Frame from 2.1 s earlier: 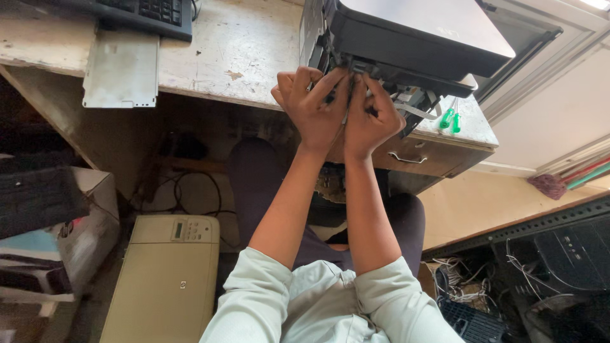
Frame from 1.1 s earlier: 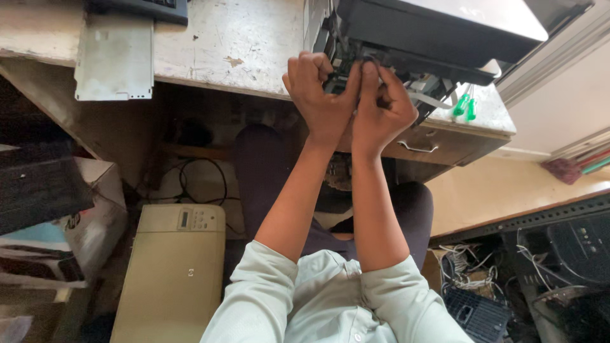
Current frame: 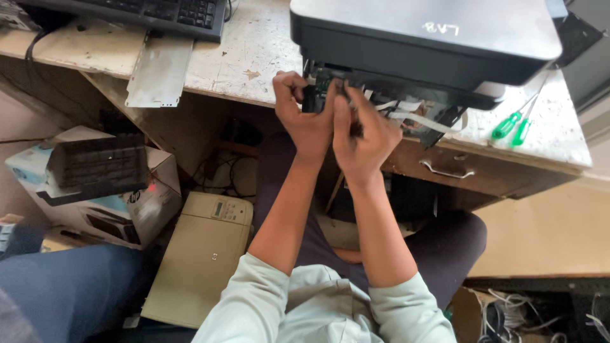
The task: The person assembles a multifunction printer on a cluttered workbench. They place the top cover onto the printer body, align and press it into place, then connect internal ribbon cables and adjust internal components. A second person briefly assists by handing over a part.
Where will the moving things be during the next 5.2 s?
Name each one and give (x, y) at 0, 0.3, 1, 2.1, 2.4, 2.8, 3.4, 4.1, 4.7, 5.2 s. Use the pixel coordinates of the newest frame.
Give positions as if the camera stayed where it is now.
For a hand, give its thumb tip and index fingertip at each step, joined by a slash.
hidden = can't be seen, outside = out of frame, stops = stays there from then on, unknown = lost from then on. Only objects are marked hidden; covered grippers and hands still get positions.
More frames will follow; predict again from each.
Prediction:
black multifunction printer: (415, 52) (415, 52) outside outside stops
left hand: (336, 80)/(305, 88) (333, 66)/(293, 56) (345, 62)/outside (333, 74)/(319, 71) (341, 87)/(325, 84) (333, 87)/(321, 86) (335, 92)/(327, 89) (333, 88)/(326, 91) stops
right hand: (342, 98)/(351, 88) (327, 183)/(333, 179) (344, 165)/(346, 165) (348, 83)/(350, 79) (348, 104)/(353, 91) (338, 123)/(351, 96) (327, 125)/(354, 84) (342, 104)/(348, 85) stops

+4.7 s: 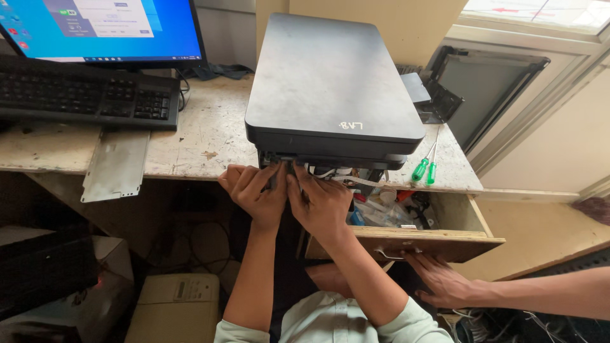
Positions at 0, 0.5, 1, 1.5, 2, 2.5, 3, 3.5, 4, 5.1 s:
left hand: (285, 162)/(281, 166) (285, 161)/(281, 164) (288, 161)/(281, 162) (286, 160)/(280, 161) (288, 158)/(264, 163) (288, 157)/(273, 170) (289, 157)/(276, 171) (289, 159)/(283, 157) stops
right hand: (292, 175)/(296, 161) (294, 175)/(297, 159) (294, 176)/(298, 159) (288, 178)/(295, 158) (298, 169)/(303, 161) (298, 168)/(301, 163) (298, 169)/(300, 161) (298, 169)/(300, 162) (293, 179)/(298, 161) (285, 185)/(297, 158)

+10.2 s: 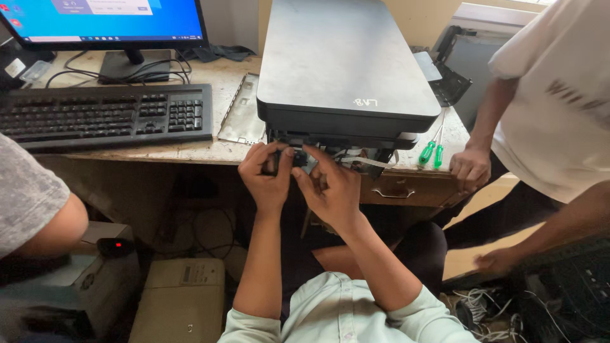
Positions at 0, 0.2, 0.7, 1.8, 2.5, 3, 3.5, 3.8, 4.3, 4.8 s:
black multifunction printer: (341, 80) (341, 80) (341, 80) (343, 93) (380, 49) (371, 13) (361, 13) (352, 15) outside outside
left hand: (292, 146)/(286, 145) (291, 146)/(285, 146) (290, 150)/(281, 145) (272, 167)/(282, 153) (295, 79)/(290, 95) outside outside outside outside outside
right hand: (296, 169)/(304, 146) (299, 166)/(305, 145) (345, 151)/(367, 121) (396, 178)/(392, 156) (472, 96)/(429, 99) (481, 18)/(444, 30) unknown

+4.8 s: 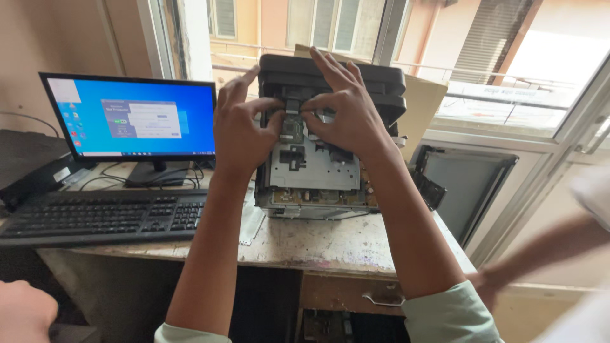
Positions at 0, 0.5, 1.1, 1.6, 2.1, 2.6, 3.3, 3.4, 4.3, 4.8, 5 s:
left hand: (280, 116)/(281, 105) (287, 114)/(284, 106) (288, 110)/(285, 102) (291, 110)/(286, 102) (294, 109)/(288, 101) (294, 110)/(289, 103) (294, 112)/(289, 103) (294, 113)/(289, 104) (294, 116)/(291, 106) stops

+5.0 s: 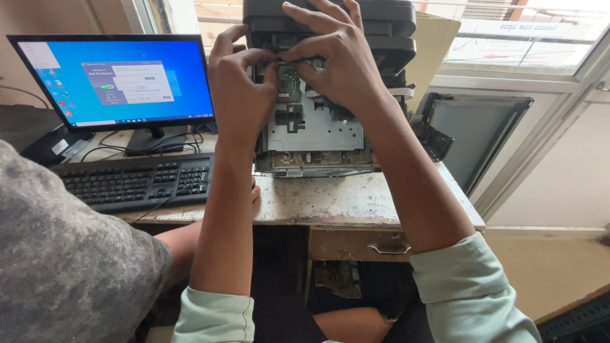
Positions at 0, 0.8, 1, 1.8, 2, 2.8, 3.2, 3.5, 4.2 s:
left hand: (274, 68)/(273, 54) (276, 63)/(272, 52) (275, 62)/(272, 53) (273, 58)/(267, 52) (275, 59)/(270, 53) (277, 53)/(269, 50) (276, 56)/(269, 51) (276, 53)/(269, 51) (269, 51)/(268, 49)

